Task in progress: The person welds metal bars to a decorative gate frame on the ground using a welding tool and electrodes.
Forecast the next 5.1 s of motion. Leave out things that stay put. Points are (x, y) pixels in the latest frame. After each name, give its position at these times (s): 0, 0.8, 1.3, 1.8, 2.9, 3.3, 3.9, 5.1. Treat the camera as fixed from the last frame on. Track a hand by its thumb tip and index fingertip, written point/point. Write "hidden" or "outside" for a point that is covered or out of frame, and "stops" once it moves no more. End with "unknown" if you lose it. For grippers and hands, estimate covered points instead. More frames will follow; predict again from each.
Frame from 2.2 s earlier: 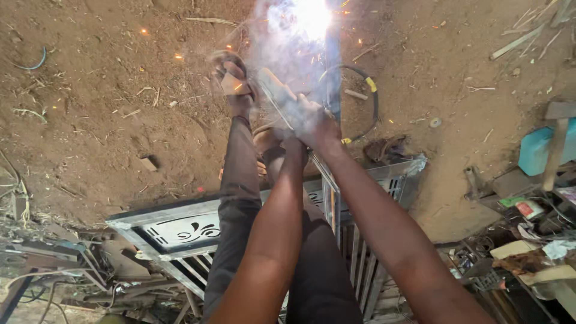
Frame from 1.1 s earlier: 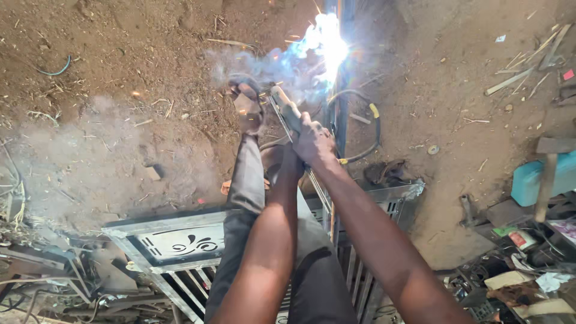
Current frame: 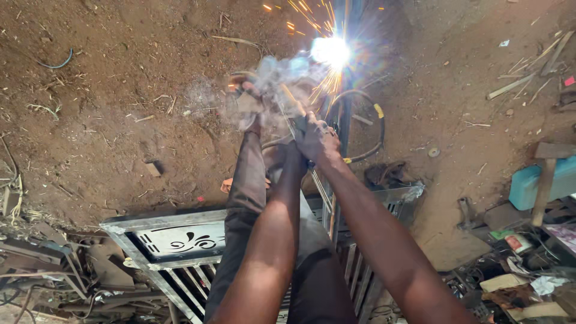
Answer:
welding electrode holder: (294, 112) (294, 110) (295, 111) (297, 110) (305, 52) stops
bundle of welding electrodes: (301, 153) (302, 151) (302, 149) (303, 152) (312, 104) (311, 108) (310, 106) (313, 110)
left hand: (302, 135)/(311, 133) (303, 133)/(312, 136) (301, 134)/(311, 137) (305, 134)/(312, 136) (312, 83)/(325, 90) (318, 88)/(325, 96) (309, 84)/(321, 88) (311, 79)/(320, 84)
right hand: (293, 131)/(309, 118) (299, 130)/(310, 115) (299, 131)/(310, 119) (299, 134)/(312, 113) (310, 76)/(322, 54) (312, 74)/(323, 56) (306, 71)/(321, 51) (309, 77)/(322, 57)

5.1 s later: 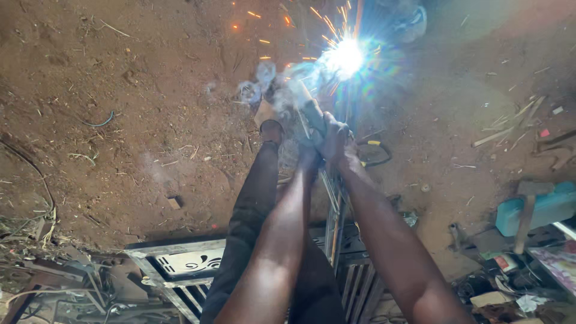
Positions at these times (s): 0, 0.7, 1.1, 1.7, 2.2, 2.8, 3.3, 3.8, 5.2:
welding electrode holder: (311, 110) (310, 108) (311, 106) (311, 108) (372, 104) (370, 105) (362, 101) (377, 101) (376, 102)
bundle of welding electrodes: (315, 153) (313, 150) (314, 149) (311, 150) (341, 126) (375, 133) (375, 129) stops
left hand: (314, 125)/(323, 128) (315, 127)/(325, 135) (314, 127)/(322, 131) (310, 126)/(321, 130) (341, 138)/(335, 129) (386, 138)/(379, 122) (390, 135)/(378, 122) (386, 130)/(379, 115) (386, 130)/(378, 117)
right hand: (312, 132)/(325, 113) (311, 129)/(324, 110) (312, 127)/(323, 111) (310, 128)/(324, 110) (361, 127)/(365, 121) (367, 121)/(353, 117) (357, 115)/(346, 112) (375, 116)/(362, 111) (375, 116)/(358, 114)

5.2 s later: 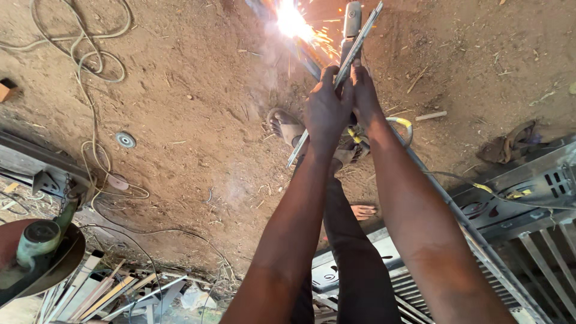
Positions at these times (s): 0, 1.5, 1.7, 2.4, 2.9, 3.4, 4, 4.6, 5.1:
welding electrode holder: (351, 47) (346, 45) (346, 46) (343, 44) (343, 45) (340, 43) (335, 45) (238, 73) (228, 53)
bundle of welding electrodes: (336, 84) (334, 83) (334, 84) (332, 85) (331, 87) (328, 88) (325, 89) (279, 118) (286, 118)
left hand: (351, 79)/(337, 70) (349, 79)/(336, 72) (348, 80)/(334, 71) (344, 78)/(332, 72) (344, 78)/(332, 77) (338, 81)/(328, 82) (336, 78)/(326, 78) (268, 97)/(273, 93) (274, 87)/(283, 91)
right hand: (358, 62)/(342, 72) (356, 61)/(340, 66) (355, 62)/(340, 64) (354, 60)/(337, 60) (352, 63)/(341, 63) (349, 63)/(342, 68) (346, 58)/(336, 62) (263, 100)/(255, 64) (251, 81)/(244, 43)

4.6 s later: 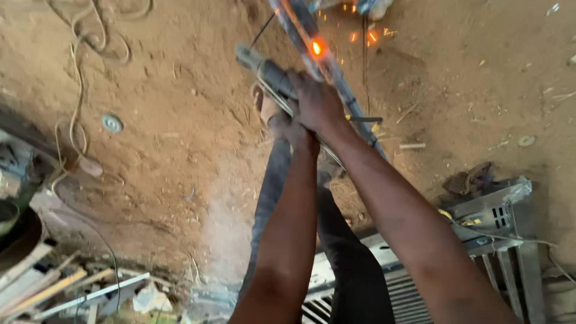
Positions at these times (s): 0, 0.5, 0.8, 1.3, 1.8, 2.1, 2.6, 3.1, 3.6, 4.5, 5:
welding electrode holder: (273, 74) (265, 54) (269, 50) (264, 39) (265, 43) (260, 41) (265, 40) (265, 38) (266, 41) (278, 43) (278, 32)
bundle of welding electrodes: (299, 121) (301, 123) (295, 115) (294, 109) (294, 107) (294, 108) (297, 109) (296, 107) (298, 110) (289, 105) (290, 102)
left hand: (293, 100)/(295, 98) (293, 92)/(301, 97) (293, 97)/(299, 92) (290, 86)/(299, 89) (293, 89)/(299, 88) (295, 89)/(300, 90) (298, 86)/(302, 89) (300, 85)/(305, 88) (300, 86)/(306, 90) (287, 73)/(295, 77) (291, 75)/(294, 76)
right hand: (292, 101)/(290, 68) (283, 83)/(282, 48) (290, 80)/(294, 57) (287, 76)/(290, 53) (278, 72)/(291, 57) (283, 72)/(287, 53) (278, 67)/(288, 47) (286, 71)/(289, 45) (279, 71)/(287, 49) (290, 67)/(296, 44) (283, 57)/(298, 38)

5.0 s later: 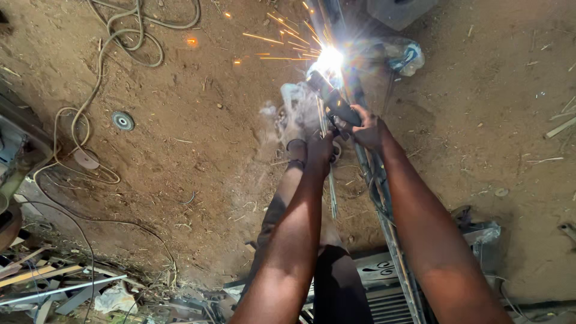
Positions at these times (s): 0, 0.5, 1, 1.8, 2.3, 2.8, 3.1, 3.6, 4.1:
welding electrode holder: (334, 100) (334, 99) (341, 99) (369, 77) (367, 75) (363, 75) stops
bundle of welding electrodes: (327, 153) (326, 153) (322, 144) (376, 107) (374, 109) (363, 114) stops
left hand: (333, 131)/(333, 132) (332, 132)/(335, 130) (328, 133)/(324, 127) (386, 110)/(381, 100) (382, 112)/(386, 92) (373, 114)/(369, 101) (375, 112)/(373, 101) (376, 111)/(374, 99) (377, 113)/(368, 98)
right hand: (336, 122)/(347, 106) (342, 123)/(349, 110) (341, 128)/(355, 106) (379, 91)/(370, 88) (378, 83)/(369, 80) (374, 85)/(366, 81) (372, 86)/(364, 82) (368, 84)/(361, 80) (367, 81)/(356, 79)

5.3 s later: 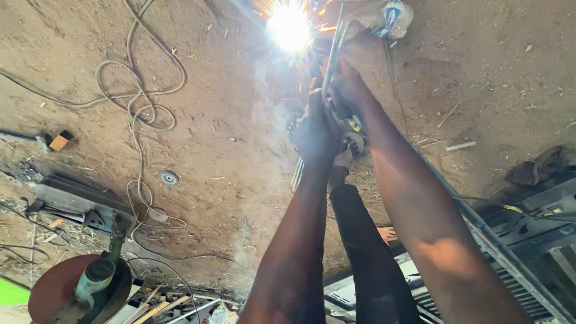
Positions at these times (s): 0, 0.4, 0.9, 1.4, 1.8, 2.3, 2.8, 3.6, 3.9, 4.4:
welding electrode holder: (320, 59) (319, 59) (318, 56) (319, 54) (317, 54) (272, 63) (284, 64) (297, 73) stops
bundle of welding electrodes: (321, 103) (321, 103) (321, 103) (321, 103) (320, 104) (302, 121) (308, 120) (321, 127) stops
left hand: (329, 103)/(320, 91) (328, 103)/(316, 85) (326, 102)/(315, 87) (328, 101)/(318, 87) (325, 104)/(318, 93) (298, 109)/(298, 103) (304, 107)/(310, 102) (316, 110)/(329, 116) (310, 111)/(318, 109) (312, 108)/(318, 104)
right hand: (324, 70)/(324, 62) (321, 61)/(324, 65) (323, 64)/(328, 67) (320, 62)/(329, 65) (317, 64)/(327, 63) (292, 96)/(289, 58) (298, 97)/(298, 59) (306, 105)/(315, 81) (305, 104)/(314, 81) (306, 98)/(313, 79)

